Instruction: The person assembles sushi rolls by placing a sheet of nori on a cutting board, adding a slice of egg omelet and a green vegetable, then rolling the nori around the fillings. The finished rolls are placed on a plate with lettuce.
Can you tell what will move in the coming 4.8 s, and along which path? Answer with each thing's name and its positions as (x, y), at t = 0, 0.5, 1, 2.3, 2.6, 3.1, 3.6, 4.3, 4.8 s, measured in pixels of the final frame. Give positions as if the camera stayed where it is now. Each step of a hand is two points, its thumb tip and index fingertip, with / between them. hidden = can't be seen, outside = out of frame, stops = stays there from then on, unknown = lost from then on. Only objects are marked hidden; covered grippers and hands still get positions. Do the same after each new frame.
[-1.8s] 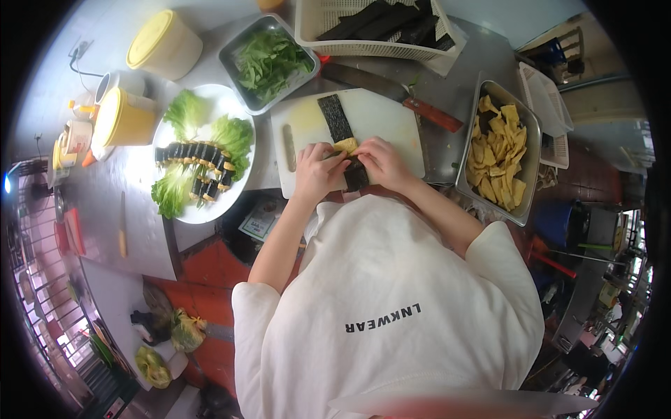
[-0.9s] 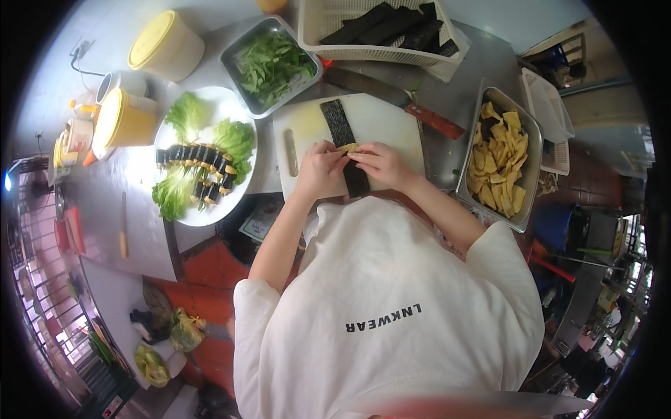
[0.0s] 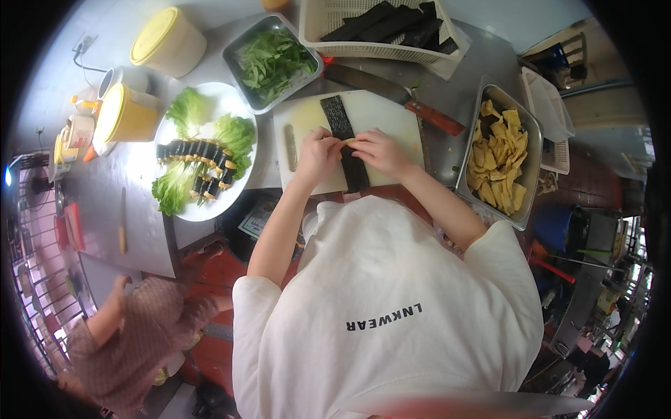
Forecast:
nori roll with omelet filling: (345, 145) (345, 142) (344, 137) (338, 124) (338, 119) (337, 115) (336, 104) (317, 101) (195, 167)
left hand: (341, 148)/(340, 144) (342, 152)/(343, 140) (342, 146)/(341, 134) (334, 131)/(333, 122) (336, 129)/(337, 120) (334, 120)/(330, 109) (328, 111)/(328, 100) (305, 106)/(305, 107) (192, 159)/(190, 153)
right hand: (356, 156)/(352, 146) (351, 146)/(351, 139) (351, 142)/(350, 135) (347, 131)/(341, 123) (345, 124)/(340, 114) (343, 117)/(338, 109) (342, 111)/(335, 101) (333, 106)/(327, 95) (338, 128)/(331, 111)

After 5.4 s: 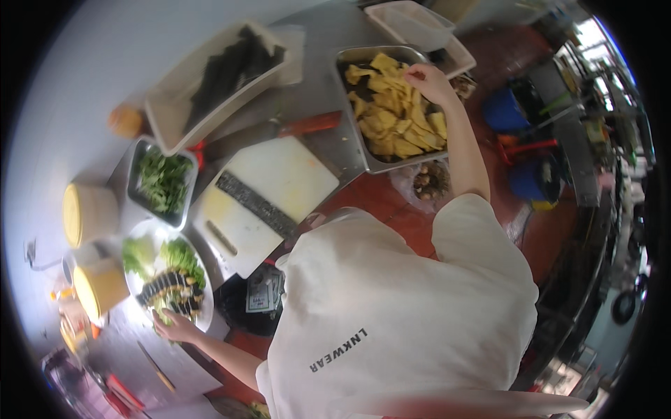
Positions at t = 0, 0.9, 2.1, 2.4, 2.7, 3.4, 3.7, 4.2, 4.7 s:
pale yellow omelet slice: hidden (390, 85) (261, 214) stops
green vegetable leaf: hidden hidden hidden hidden hidden (180, 202) (177, 219) (218, 222) (216, 218)
left hand: (161, 310)/(152, 310) (229, 256)/(224, 250) (243, 230)/(230, 226) (243, 230)/(232, 225) (242, 229)/(232, 224) (242, 228)/(235, 225) (197, 232)/(189, 228) (217, 223)/(222, 223) (217, 223)/(219, 215)
right hand: (404, 79)/(404, 77) (406, 78)/(402, 75) (190, 187)/(188, 184) (191, 178)/(191, 179) (181, 191)/(180, 190) (181, 198)/(181, 195) (185, 216)/(185, 216) (218, 215)/(212, 213) (225, 206)/(223, 204)

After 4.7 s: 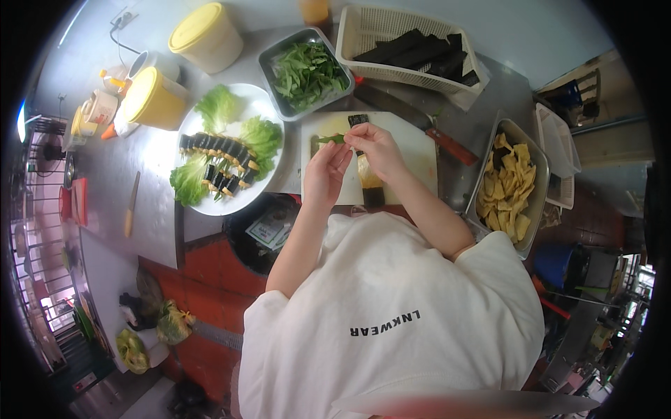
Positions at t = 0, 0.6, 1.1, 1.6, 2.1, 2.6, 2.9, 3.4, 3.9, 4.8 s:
dark nori strip: (373, 196) (373, 196) (373, 196) (373, 196) (365, 147) stops
green vegetable leaf: (331, 139) (342, 147) (352, 160) (360, 172) (359, 172) stops
left hand: (328, 144)/(335, 140) (338, 152)/(344, 142) (362, 184)/(369, 175) (369, 198)/(368, 176) (371, 203)/(366, 175) (368, 195)/(366, 175) (366, 195)/(367, 174) (373, 198)/(366, 176) (373, 200)/(367, 175) (365, 187)/(364, 177)
right hand: (348, 139)/(347, 135) (359, 146)/(360, 140) (372, 171)/(373, 168) (386, 206)/(381, 198) (384, 199)/(384, 197) (384, 198)/(384, 195) (385, 200)/(384, 197) (380, 201)/(383, 197) (382, 198)/(381, 196) (370, 175)/(371, 171)

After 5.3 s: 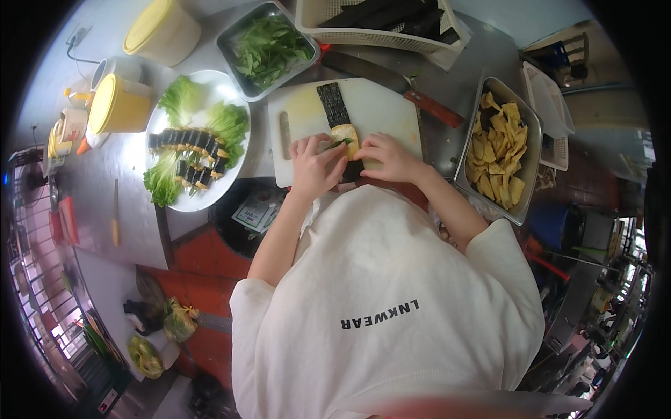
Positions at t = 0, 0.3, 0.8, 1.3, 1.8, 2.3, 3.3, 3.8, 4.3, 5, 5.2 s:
dark nori strip: (338, 117) (338, 118) (337, 119) (346, 144) (345, 140) (345, 141) (342, 134) (339, 126) (338, 117) (336, 106) (335, 102)
pale yellow omelet slice: (347, 140) (346, 140) (346, 141) (344, 133) (343, 131) (342, 130) (337, 127) hidden hidden hidden hidden
left hand: (345, 161)/(343, 147) (349, 177)/(345, 147) (352, 173)/(344, 146) (342, 153)/(338, 150) (341, 146)/(340, 138) (340, 149)/(340, 138) (357, 172)/(353, 144) (339, 138)/(338, 127) (334, 126)/(333, 114) (331, 110)/(333, 100) (328, 109)/(329, 97)
right hand: (365, 174)/(359, 160) (365, 174)/(358, 160) (365, 170)/(362, 161) (353, 151)/(349, 139) (351, 146)/(352, 141) (353, 147)/(349, 136) (350, 130)/(345, 125) (346, 123)/(342, 120) (347, 122)/(342, 115) (344, 109)/(338, 98) (341, 107)/(335, 97)

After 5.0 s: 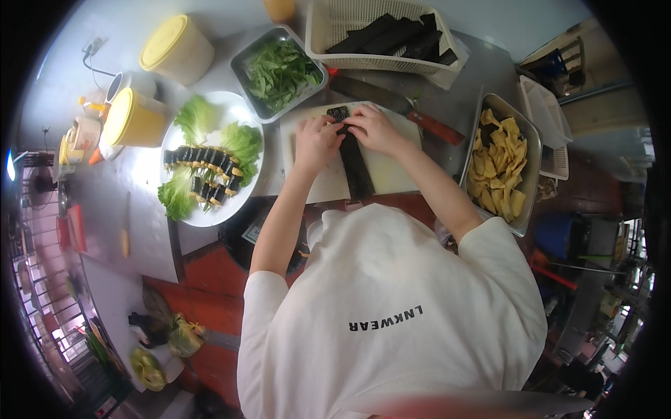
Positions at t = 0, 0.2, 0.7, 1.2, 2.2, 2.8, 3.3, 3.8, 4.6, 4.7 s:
dark nori strip: (343, 128) (342, 124) (337, 113) (319, 130) (190, 186) stops
yellow omelet slice: hidden hidden hidden hidden hidden (510, 174) (517, 188) (364, 137) (353, 166) (355, 165)
left hand: (338, 132)/(340, 122) (336, 131)/(337, 120) (329, 121)/(330, 109) (317, 125)/(320, 123) (192, 185)/(184, 182) (302, 160)/(294, 146) (326, 166)/(321, 151) (338, 171)/(327, 149) (358, 190)/(337, 142) (359, 189)/(339, 143)
right hand: (351, 131)/(345, 121) (348, 129)/(342, 119) (345, 120)/(339, 111) (342, 115)/(337, 104) (458, 129)/(457, 124) (505, 171)/(510, 171) (511, 188)/(517, 186) (380, 138)/(380, 134) (370, 176)/(379, 178) (365, 145)/(372, 146)

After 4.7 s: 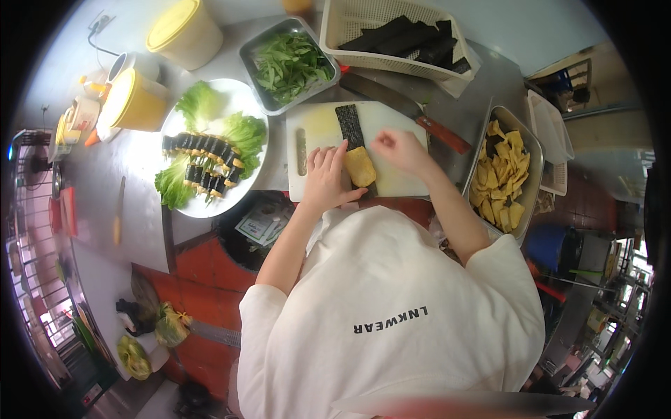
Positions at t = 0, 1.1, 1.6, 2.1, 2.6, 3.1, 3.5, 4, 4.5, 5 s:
green vegetable leaf: hidden (303, 80) (332, 150) hidden hidden hidden hidden hidden hidden hidden
left hand: (361, 190)/(345, 142) (350, 169)/(328, 140) (342, 154)/(340, 138) (349, 175)/(353, 169) (351, 186)/(353, 172) (358, 198)/(354, 170) (360, 193)/(353, 170) (360, 193)/(354, 171) (355, 176)/(351, 172) (355, 171)/(355, 163)
right hand: (371, 146)/(378, 148) (312, 80)/(314, 77) (351, 148)/(352, 144) (373, 171)/(376, 166) (378, 197)/(375, 187) (377, 198)/(374, 187) (377, 193)/(375, 186) (376, 182)/(375, 180) (367, 167)/(366, 160) (365, 172)/(365, 164)

